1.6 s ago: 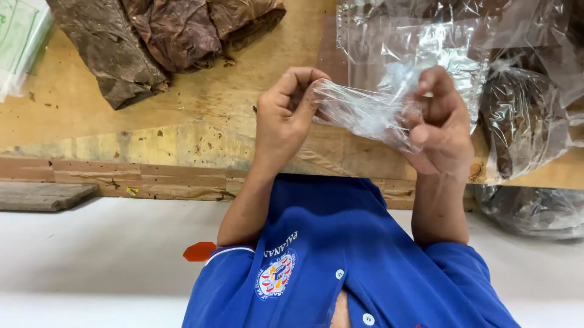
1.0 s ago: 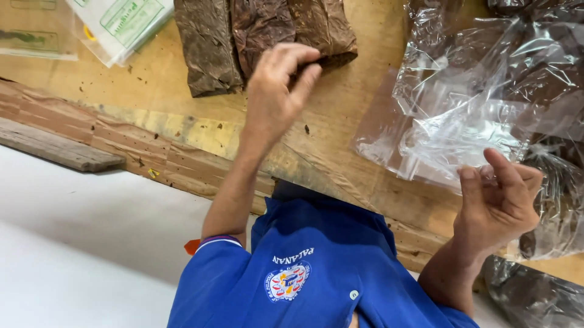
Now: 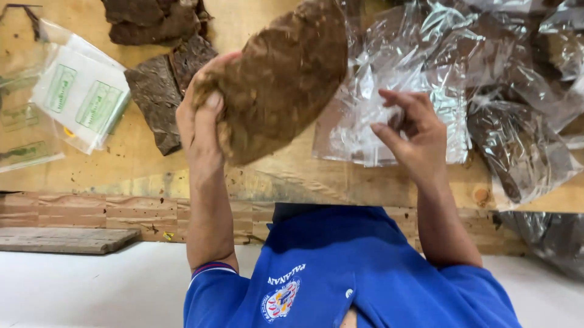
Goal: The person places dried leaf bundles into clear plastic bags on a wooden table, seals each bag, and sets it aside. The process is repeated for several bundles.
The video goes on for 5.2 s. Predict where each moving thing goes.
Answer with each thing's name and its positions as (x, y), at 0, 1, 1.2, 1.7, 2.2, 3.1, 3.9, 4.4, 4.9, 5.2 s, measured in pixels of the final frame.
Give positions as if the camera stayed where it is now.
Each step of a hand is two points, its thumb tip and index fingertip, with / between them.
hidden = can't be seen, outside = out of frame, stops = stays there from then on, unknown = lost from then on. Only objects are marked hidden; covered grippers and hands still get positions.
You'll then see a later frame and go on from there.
light brown dried leaf bundle: (278, 82) (327, 166) (321, 190) (313, 183) (293, 156) (324, 137) (309, 145) (296, 134) (318, 113) (316, 117)
clear plastic bag: (383, 100) (384, 75) (366, 93) (313, 81) (286, 99) (318, 118) (315, 129) (305, 92) (322, 101) (321, 108)
left hand: (218, 94)/(231, 59) (298, 173)/(308, 134) (295, 193)/(312, 129) (301, 143)/(291, 104) (275, 137)/(258, 116) (298, 174)/(293, 163) (293, 174)/(290, 164) (299, 168)/(284, 140) (308, 155)/(307, 131) (300, 157)/(298, 124)
right hand: (375, 123)/(383, 93) (363, 121)/(328, 102) (330, 136)/(297, 126) (312, 151)/(290, 158) (311, 152)/(310, 154) (330, 148)/(351, 126) (315, 190)/(313, 184) (299, 157)/(309, 121) (294, 169)/(289, 164) (284, 183)/(277, 176)

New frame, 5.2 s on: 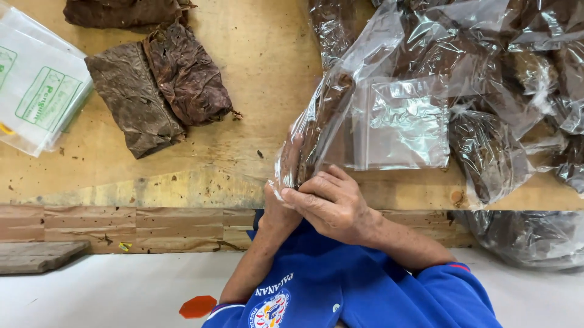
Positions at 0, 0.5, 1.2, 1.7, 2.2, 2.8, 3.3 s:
light brown dried leaf bundle: (321, 128) (302, 127) (277, 122) (271, 134) (300, 150) (286, 162) (262, 129)
clear plastic bag: (327, 118) (309, 118) (284, 115) (276, 128) (303, 146) (286, 161) (268, 129)
left hand: (300, 168)/(298, 134) (271, 171)/(254, 146) (256, 147)/(270, 137) (250, 163)/(251, 144) (289, 181)/(294, 156) (263, 191)/(273, 152) (237, 206)/(251, 141)
right hand: (290, 199)/(283, 191) (277, 211)/(272, 196) (292, 204)/(296, 200) (281, 226)/(279, 217) (260, 163)/(268, 139) (300, 184)/(314, 146) (345, 106)/(341, 105)

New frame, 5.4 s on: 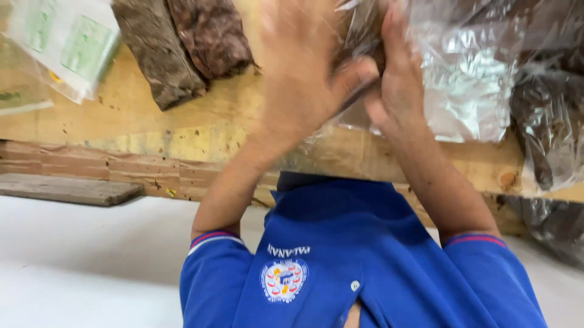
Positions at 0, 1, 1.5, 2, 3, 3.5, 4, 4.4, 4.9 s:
light brown dried leaf bundle: (356, 41) (346, 117) (336, 181) (356, 142) (353, 147) (378, 150) (406, 153) (432, 155) outside
clear plastic bag: (356, 46) (369, 97) (392, 135) (389, 108) (371, 135) (412, 133) (403, 88) (428, 141) outside
right hand: (392, 16)/(375, 8) (380, 100)/(377, 90) (388, 161)/(388, 107) (363, 127)/(363, 117) (383, 100)/(376, 97) (387, 137)/(385, 127) (387, 126)/(400, 132) (412, 137)/(421, 123) (508, 83)/(506, 78)

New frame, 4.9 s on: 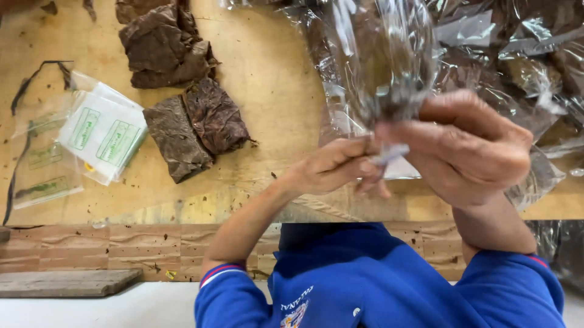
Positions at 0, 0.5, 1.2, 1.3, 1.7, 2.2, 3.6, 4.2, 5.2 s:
light brown dried leaf bundle: (383, 55) (372, 133) hidden hidden hidden hidden hidden hidden hidden
clear plastic bag: (383, 64) (376, 133) (349, 106) (343, 105) (332, 108) (333, 108) hidden hidden hidden
left hand: (369, 164)/(384, 170) (368, 120)/(368, 113) (349, 115)/(343, 100) (343, 113)/(337, 104) (323, 109)/(320, 103) (334, 127)/(325, 104) (211, 187)/(212, 188) (258, 194)/(256, 194) (335, 205)/(328, 186)
right hand: (402, 134)/(398, 131) (378, 131)/(374, 131) (352, 97)/(348, 89) (348, 101)/(344, 94) (334, 107)/(338, 105) (345, 108)/(344, 111) outside (429, 149)/(460, 129) (470, 129)/(466, 131)

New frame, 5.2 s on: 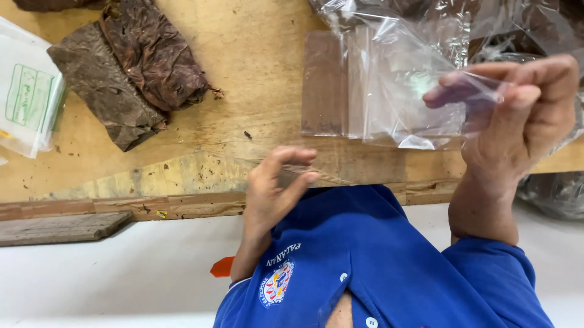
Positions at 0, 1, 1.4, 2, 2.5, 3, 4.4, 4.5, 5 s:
clear plastic bag: (420, 87) (375, 89) (358, 83) (378, 61) (384, 63) (348, 74) (341, 81) (339, 75) (347, 69)
dark reddish dried leaf bundle: (155, 55) (155, 55) (155, 55) (155, 55) (155, 55) (155, 55) (122, 55) (122, 78) (270, 110)
left hand: (319, 176)/(310, 153) (263, 152)/(265, 146) (325, 145)/(320, 143) (350, 154)/(343, 149) (353, 160)/(342, 119) (319, 110)/(311, 106) (131, 75)/(94, 37) (106, 105)/(73, 71) (237, 144)/(225, 117)
right hand: (520, 90)/(507, 86) (476, 62)/(483, 69) unknown

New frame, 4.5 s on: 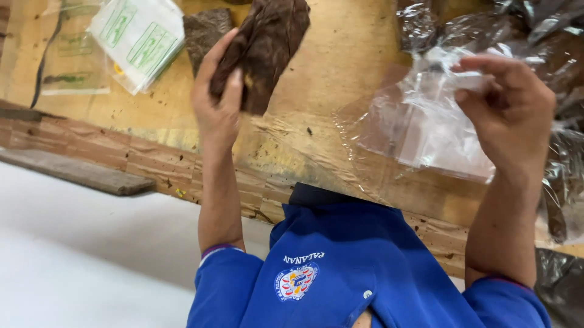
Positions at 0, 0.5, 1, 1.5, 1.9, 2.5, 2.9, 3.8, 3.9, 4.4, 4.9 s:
clear plastic bag: (429, 105) (444, 99) (440, 65) (414, 71) (397, 87) (381, 65) (374, 70) (388, 69) (386, 79) (352, 80) (365, 96)
dark reddish dried leaf bundle: (263, 53) (364, 114) (359, 129) (359, 141) (358, 133) (355, 121) (349, 107) (385, 108) (384, 99) (360, 108) (364, 77)
left hand: (238, 70)/(234, 37) (322, 135)/(322, 109) (320, 137)/(328, 111) (303, 160)/(336, 122) (354, 152)/(342, 86) (345, 129)/(325, 83) (345, 117)/(318, 79) (324, 107)/(326, 101) (343, 135)/(345, 132) (341, 139)/(361, 132) (325, 88)/(316, 76)
right hand: (456, 89)/(462, 67) (437, 74)/(431, 40) (425, 100)/(384, 92) (395, 121)/(352, 114) (385, 141)/(351, 129) (414, 89)/(409, 92) (374, 125)/(379, 118) (394, 114)/(421, 106) (397, 100)/(422, 102) (395, 87)/(399, 86) (431, 47)/(433, 49)

